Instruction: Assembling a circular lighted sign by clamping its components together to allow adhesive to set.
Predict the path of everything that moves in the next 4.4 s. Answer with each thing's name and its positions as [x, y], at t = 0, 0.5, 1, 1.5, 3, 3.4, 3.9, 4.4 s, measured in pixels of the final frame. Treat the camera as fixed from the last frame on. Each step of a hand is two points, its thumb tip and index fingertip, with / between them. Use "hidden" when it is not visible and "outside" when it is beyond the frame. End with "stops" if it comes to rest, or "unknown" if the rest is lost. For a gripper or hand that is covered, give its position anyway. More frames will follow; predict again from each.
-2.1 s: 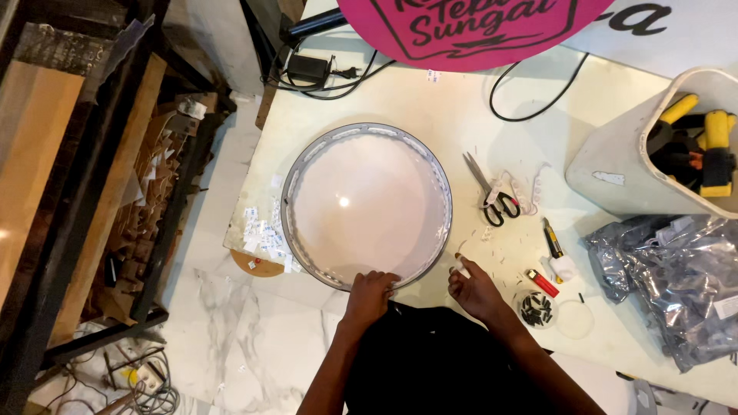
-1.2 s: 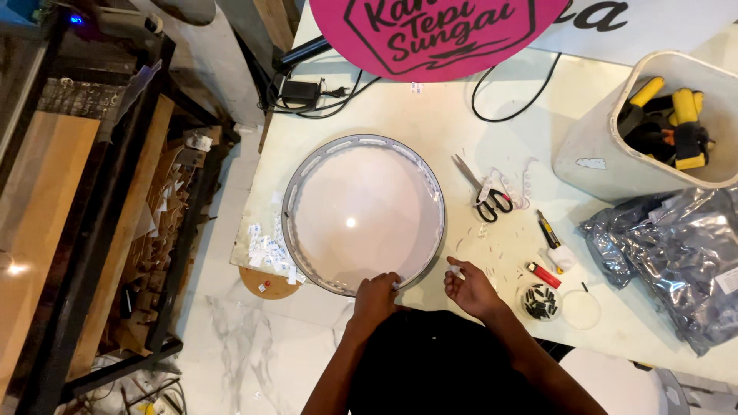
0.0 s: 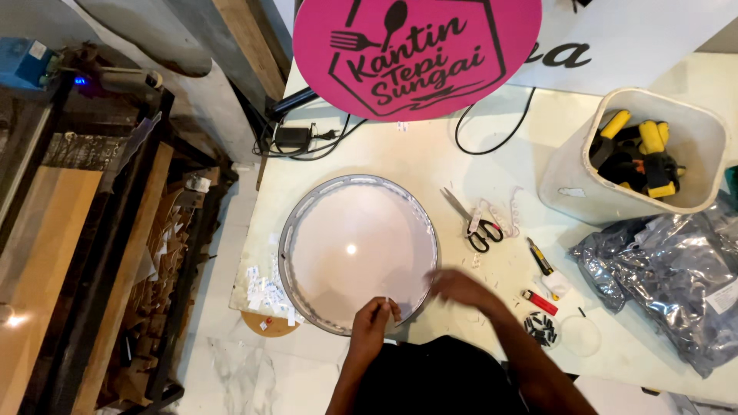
black-handled scissors: [474, 222] [475, 217] [481, 218] [522, 262] [468, 315] [469, 315] [490, 284] [486, 278]
left hand: [388, 303]/[396, 310] [396, 306]/[404, 312] [398, 309]/[407, 313] [395, 306]/[405, 302] [449, 300]/[450, 306] [452, 299]/[455, 301] [451, 301]/[453, 302] [459, 324]/[461, 323]
right hand: [433, 288]/[424, 284] [479, 233]/[483, 219] [495, 234]/[496, 218] [534, 278]/[532, 264] [468, 349]/[472, 310] [470, 348]/[474, 312] [488, 302]/[497, 282] [489, 300]/[498, 275]

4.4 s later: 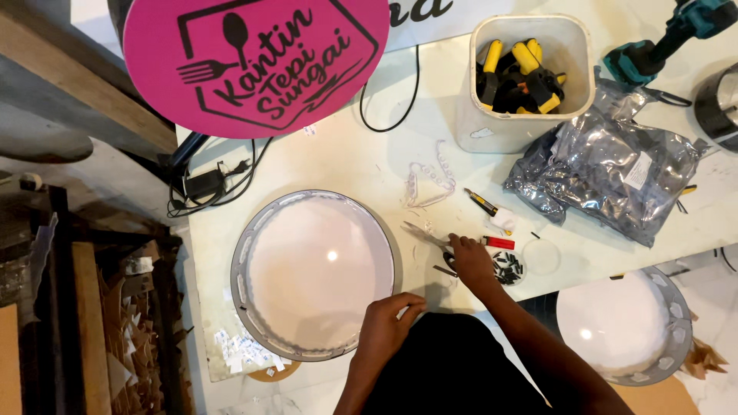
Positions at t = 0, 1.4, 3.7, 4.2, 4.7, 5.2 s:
left hand: [423, 307]/[424, 305] [372, 304]/[379, 298] [300, 381]/[295, 371] [291, 385]/[279, 380] [294, 366]/[283, 352] [348, 308]/[342, 291]
right hand: [452, 263]/[451, 237] [441, 220]/[438, 216] unknown

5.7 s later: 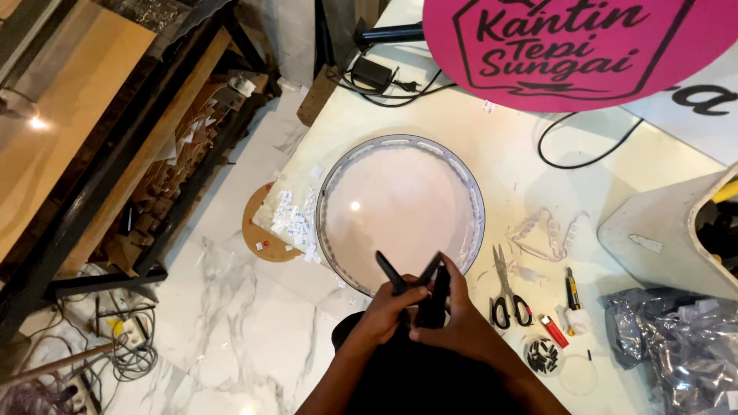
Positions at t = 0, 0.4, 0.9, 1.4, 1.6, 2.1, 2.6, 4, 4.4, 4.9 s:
black spring clamp with yellow tips: [436, 300] [435, 321] [425, 314] [393, 307] [387, 306] stops
black spring clamp with orange tips: [408, 282] [416, 292] [379, 283] [336, 301] [346, 303] [343, 300] [342, 299] [478, 326] [448, 313] [443, 311]
left hand: [426, 289]/[427, 285] [436, 297]/[438, 296] [392, 276]/[393, 278] [336, 287]/[343, 289] [347, 288]/[354, 291] [347, 286]/[349, 290] [347, 285]/[350, 289] [345, 286]/[334, 277] [368, 288]/[344, 285] [369, 285]/[347, 279]
right hand: [413, 332]/[443, 257] [409, 362]/[460, 269] [409, 361]/[451, 275] [387, 345]/[406, 278] [379, 346]/[394, 275] [380, 351]/[394, 275] [379, 354]/[396, 275] [481, 339]/[485, 355] [443, 312]/[458, 337] [435, 307]/[450, 335]

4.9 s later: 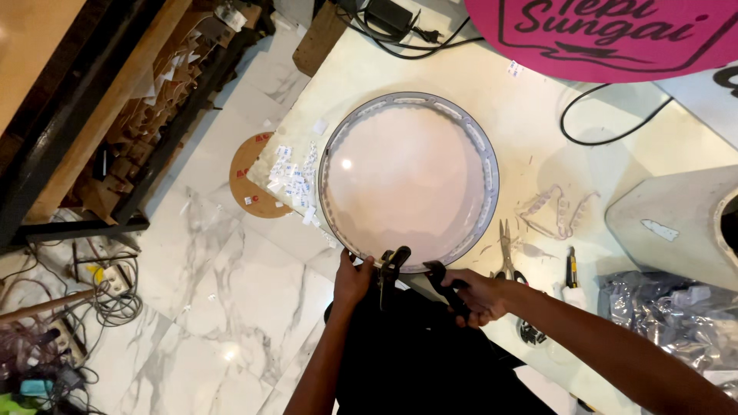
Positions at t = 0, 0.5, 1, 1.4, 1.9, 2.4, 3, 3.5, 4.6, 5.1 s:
black spring clamp with orange tips: [449, 287] [447, 285] [440, 281] [438, 292] [444, 305] [495, 301] [483, 330] [493, 309] [454, 293] [452, 292]
left hand: [371, 254]/[347, 246] [371, 256]/[348, 247] [371, 256]/[347, 247] [370, 256]/[347, 247] [366, 253]/[345, 248] [416, 301]/[411, 245] [453, 271]/[470, 261] [401, 306]/[396, 238] [401, 326]/[384, 240] [371, 284]/[335, 242]
right hand: [441, 283]/[453, 311] [438, 251]/[441, 300] [441, 236]/[447, 291] [441, 314]/[426, 241] [446, 317]/[439, 251] [531, 296]/[510, 231] [449, 357]/[449, 285] [498, 334]/[492, 339] [440, 283]/[445, 300] [435, 257]/[436, 306]

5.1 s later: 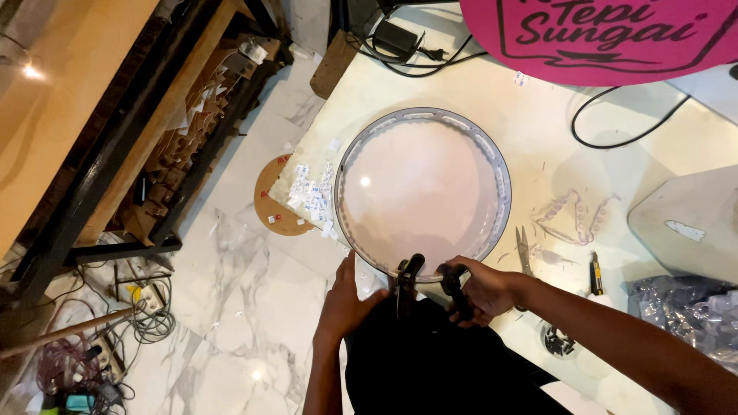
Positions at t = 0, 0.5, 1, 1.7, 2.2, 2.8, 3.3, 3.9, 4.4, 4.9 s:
black spring clamp with yellow tips: [407, 281] [407, 281] [407, 281] [396, 268] [380, 266] [407, 248] stops
black spring clamp with orange tips: [455, 288] [445, 291] [445, 291] [434, 294] [421, 298] [428, 294] [448, 295] [440, 292] [420, 290] [421, 287]
left hand: [386, 291]/[350, 251] [380, 263]/[362, 257] [353, 237]/[346, 227] [390, 266]/[368, 251] [377, 269]/[369, 257] [385, 299]/[376, 236] [356, 308]/[412, 244] [377, 254]/[362, 214] [344, 325]/[338, 321] [347, 323]/[341, 318]
right hand: [448, 263]/[451, 313] [472, 251]/[481, 268] [451, 271]/[448, 281] [413, 327]/[429, 253] [415, 326]/[419, 268] [411, 336]/[425, 260] [418, 336]/[433, 260] [416, 328]/[433, 259] [410, 323]/[420, 267] [415, 328]/[423, 257]

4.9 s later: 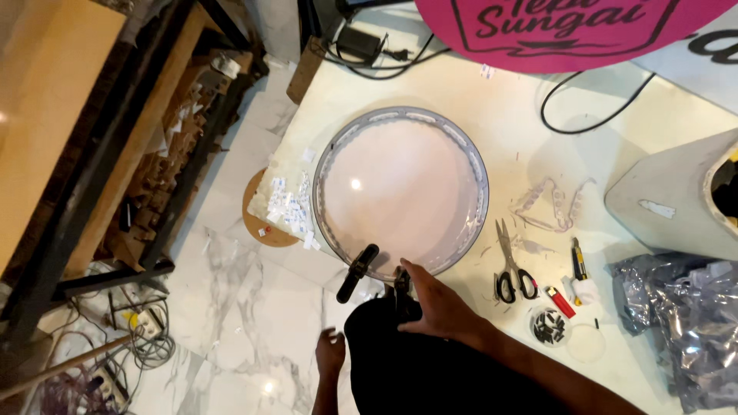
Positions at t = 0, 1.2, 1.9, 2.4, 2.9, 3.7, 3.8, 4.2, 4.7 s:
round white sign with gray rim: [400, 194] [422, 201] stops
black spring clamp with orange tips: [401, 293] [355, 265] [355, 265] [355, 265] [355, 265] [355, 265] [355, 265] [355, 265] hidden
black and yellow spring clamp: hidden hidden hidden outside outside [468, 307] [470, 316] [469, 326] [362, 289]
black and yellow spring clamp: hidden hidden hidden outside outside [500, 321] [497, 328] [496, 339] [502, 340]
left hand: [341, 331]/[335, 327] [353, 242]/[348, 227] [349, 247]/[363, 250] unknown
right hand: [401, 333]/[403, 261] [425, 286]/[417, 282] [732, 196]/outside outside outside [499, 367]/[505, 263] [499, 383]/[492, 264] [527, 402]/[507, 274] [546, 377]/[513, 277]

